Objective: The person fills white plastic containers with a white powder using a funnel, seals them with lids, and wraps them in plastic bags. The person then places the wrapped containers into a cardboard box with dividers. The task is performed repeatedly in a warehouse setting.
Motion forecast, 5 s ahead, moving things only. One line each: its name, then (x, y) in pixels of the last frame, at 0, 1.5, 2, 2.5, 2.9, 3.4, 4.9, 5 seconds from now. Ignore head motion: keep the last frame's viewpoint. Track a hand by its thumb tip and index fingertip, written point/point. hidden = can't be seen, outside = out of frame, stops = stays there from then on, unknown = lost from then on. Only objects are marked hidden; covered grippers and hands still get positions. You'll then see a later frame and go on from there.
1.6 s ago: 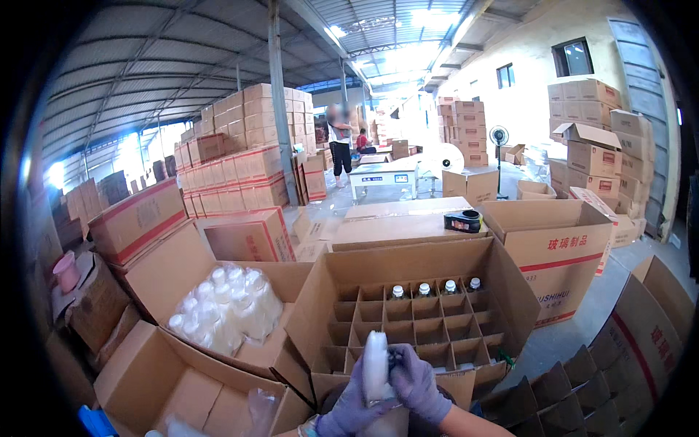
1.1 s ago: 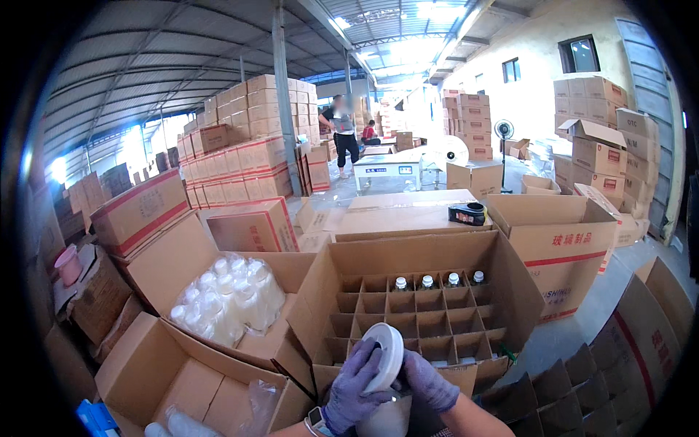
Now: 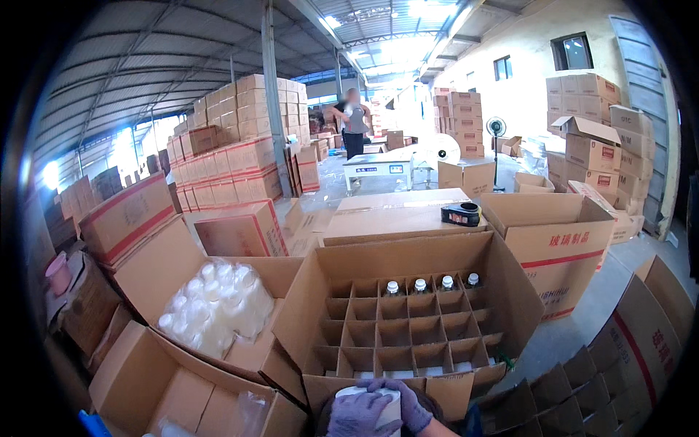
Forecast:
white thermos jug with handle: (369, 418) outside outside outside (385, 435) outside (375, 422) (379, 420)
round white base cap with black center: (367, 395) (389, 416) (409, 407) (410, 430) (395, 410) (402, 431) (369, 388) (379, 387)
green-handled pliers: (505, 359) (505, 359) (505, 359) (505, 359) (505, 359) (489, 343) (502, 317) (519, 315)
left hand: (398, 424)/(389, 399) outside/(384, 417) outside/(377, 416) outside/(380, 428) outside/(361, 418) outside/(372, 425) (358, 432)/(357, 414) outside/(362, 416)
right hand: (383, 382)/(363, 387) (378, 431)/(366, 407) (387, 418)/(381, 397) outside/(391, 406) (453, 352)/(462, 341) (487, 352)/(489, 343) (501, 318)/(501, 315) (511, 324)/(513, 311)

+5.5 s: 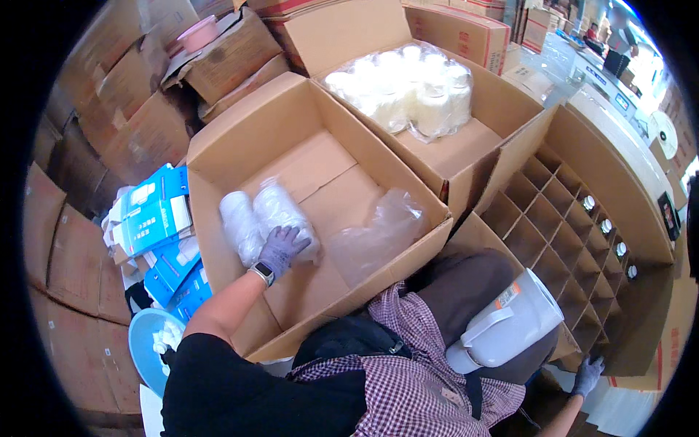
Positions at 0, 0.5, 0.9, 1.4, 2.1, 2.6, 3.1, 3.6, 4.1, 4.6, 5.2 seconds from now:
white thermos jug with handle: (508, 324) (508, 324) (508, 324) (508, 324) (515, 314) outside outside hidden hidden hidden hidden
green-handled pliers: (616, 354) (605, 360) (595, 364) stops
clear plastic bag: (284, 216) (491, 189) (613, 243) (565, 217) (525, 295) outside outside hidden hidden hidden hidden
white thermos jug with handle: (284, 220) (284, 220) (284, 220) (284, 220) (284, 220) (284, 220) (284, 220) (284, 220) (287, 215) (304, 231) (394, 144)
white cup-shaped thermos lid: hidden hidden (317, 234) (317, 234) (317, 234) (317, 234) (317, 234) (317, 234) (308, 231) (324, 247) (452, 184)
left hand: (297, 252)/(303, 238) (502, 70)/(544, 96) (624, 188)/(612, 160) (525, 202)/(534, 204) (493, 277)/(497, 281) outside (484, 286)/(512, 268) (233, 222)/(222, 216) (265, 182)/(245, 170) (288, 221)/(272, 212) (264, 124)/(276, 90)
right hand: (588, 356)/(601, 354) (581, 343)/(599, 314) (581, 273)/(587, 262) (568, 273)/(579, 261) (461, 379)/(509, 355) outside outside (566, 409)/(575, 410) (477, 431)/(489, 400) outside (517, 275)/(498, 246)

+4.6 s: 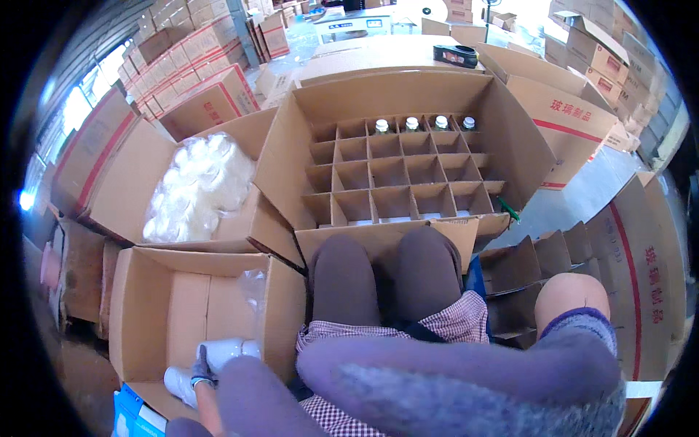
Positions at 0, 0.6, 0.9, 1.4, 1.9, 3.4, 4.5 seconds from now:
white thermos jug with handle: (227, 355) (169, 266) (300, 222) (295, 235) (332, 252) (418, 234) (389, 275)
white cup-shaped thermos lid: (251, 352) (235, 245) (378, 204) (451, 176) stops
silver glass thermos liner with white stopper: (381, 128) (381, 128) (381, 128) (381, 128) (381, 128) (374, 102) hidden
left hand: (214, 359)/(201, 362) (120, 313)/(112, 284) (226, 255)/(233, 231) (231, 275)/(241, 250) (252, 265)/(291, 245) (364, 117)/(348, 102) (348, 305)/(327, 272)
right hand: outside (316, 255)/(305, 245) (376, 227)/(387, 166) (394, 194)/(393, 179) (397, 279)/(398, 219) (486, 246)/(476, 231) (438, 263)/(443, 237)

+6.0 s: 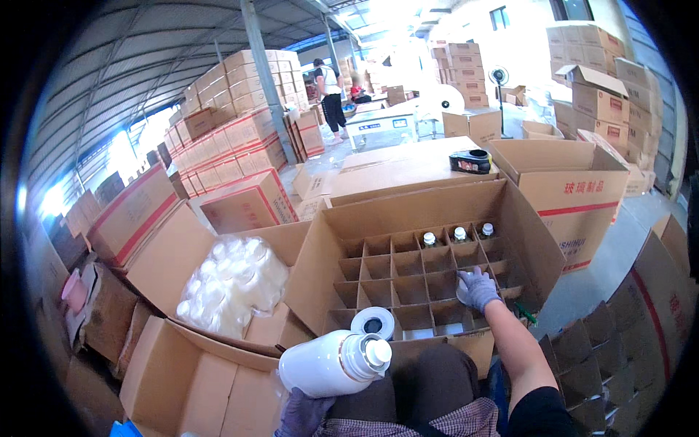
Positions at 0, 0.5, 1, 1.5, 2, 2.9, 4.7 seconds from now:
white thermos jug with handle: (331, 364) (345, 366) (339, 380) (387, 392) (393, 394) (393, 394) (385, 387)
white cup-shaped thermos lid: (467, 291) (415, 363) (412, 401) (395, 429) hidden hidden hidden
round white base cap with black center: (372, 324) (372, 324) (372, 324) (372, 324) (372, 310) (392, 335) (381, 355)
silver glass thermos liner with white stopper: (369, 355) (377, 363) (385, 372) (393, 380) (391, 385) (391, 385) hidden
left hand: (298, 386)/(313, 363) (320, 403)/(310, 385) (296, 401)/(289, 381) (367, 360)/(372, 350) (376, 320)/(376, 310) (416, 376)/(390, 320) (351, 355)/(349, 348)
right hand: (463, 292)/(461, 274) (413, 372)/(405, 350) (401, 421)/(422, 375) (400, 404)/(404, 370) (420, 353)/(423, 321) (407, 330)/(414, 305) (385, 408)/(369, 394)

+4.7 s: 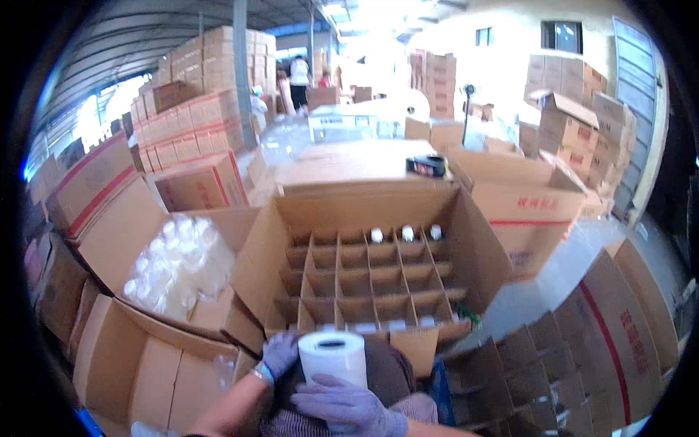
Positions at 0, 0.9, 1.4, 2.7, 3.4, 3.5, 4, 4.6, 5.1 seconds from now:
green-handled pliers: (469, 316) (469, 316) (469, 316) (469, 316) (469, 316) (469, 316) (469, 316) (434, 330) outside
white thermos jug with handle: (334, 377) (352, 394) (342, 387) (335, 404) (357, 416) (334, 430) (361, 402) (345, 402) (345, 424)
round white base cap with black center: (331, 344) (351, 367) (342, 351) (366, 379) (371, 385) (344, 426) (378, 382) (352, 382) (353, 418)
left hand: (300, 345)/(298, 338) (327, 377)/(332, 348) (319, 354)/(329, 348) (309, 408)/(317, 372) (332, 423)/(333, 387) (306, 430)/(317, 395) (341, 421)/(333, 383) (311, 405)/(322, 385) (314, 419)/(332, 395)
right hand: (335, 397)/(319, 382) (338, 384)/(331, 346) (354, 362)/(351, 351) (321, 435)/(288, 400) (341, 400)/(340, 361) outside/(305, 403) (417, 308)/(424, 302) (435, 340)/(439, 329) (389, 422)/(374, 425)

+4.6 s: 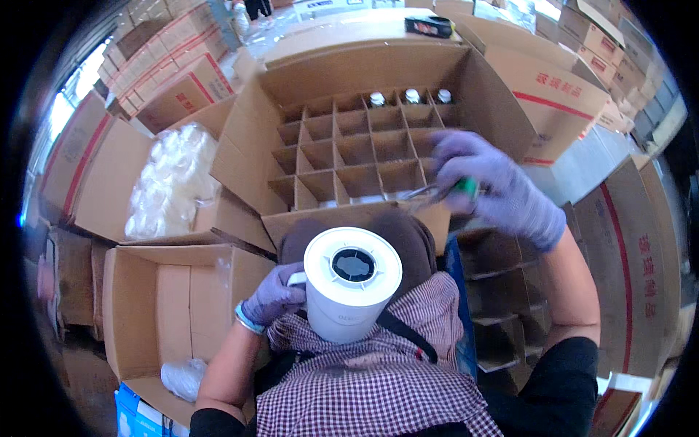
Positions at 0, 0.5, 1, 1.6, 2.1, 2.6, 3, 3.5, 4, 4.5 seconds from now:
green-handled pliers: (446, 191) (397, 342) (373, 273) (486, 172) (490, 186) stops
white thermos jug with handle: (347, 290) (349, 317) (354, 293) (343, 267) (343, 267) (343, 267) (343, 267) (343, 267) (337, 261) (449, 226)
white cup-shaped thermos lid: hidden hidden hidden (350, 316) (350, 316) (350, 316) (350, 316) (350, 316) (347, 320) (460, 273)
round white base cap with black center: (353, 264) (356, 310) (364, 266) (343, 214) (343, 214) (343, 214) (343, 214) (343, 214) hidden hidden
clear plastic bag: (186, 379) (186, 379) (186, 379) (186, 379) (187, 380) (186, 335) (329, 119) (322, 113) (342, 231) (449, 215)
left hand: (309, 298)/(322, 272) (313, 315)/(333, 282) (320, 304)/(318, 272) (248, 297)/(220, 269) (228, 372)/(212, 361) (186, 294)/(193, 290) (230, 50)/(287, 32) (270, 154)/(273, 146) (305, 286)/(299, 271) (417, 305)/(422, 291)
right hand: (447, 206)/(451, 192) (395, 317)/(376, 322) (374, 266)/(370, 248) (482, 173)/(494, 172) (488, 200)/(493, 186) (422, 201)/(418, 179) (330, 238)/(365, 155) (379, 159)/(374, 146) (379, 317)/(371, 313) (433, 283)/(487, 255)

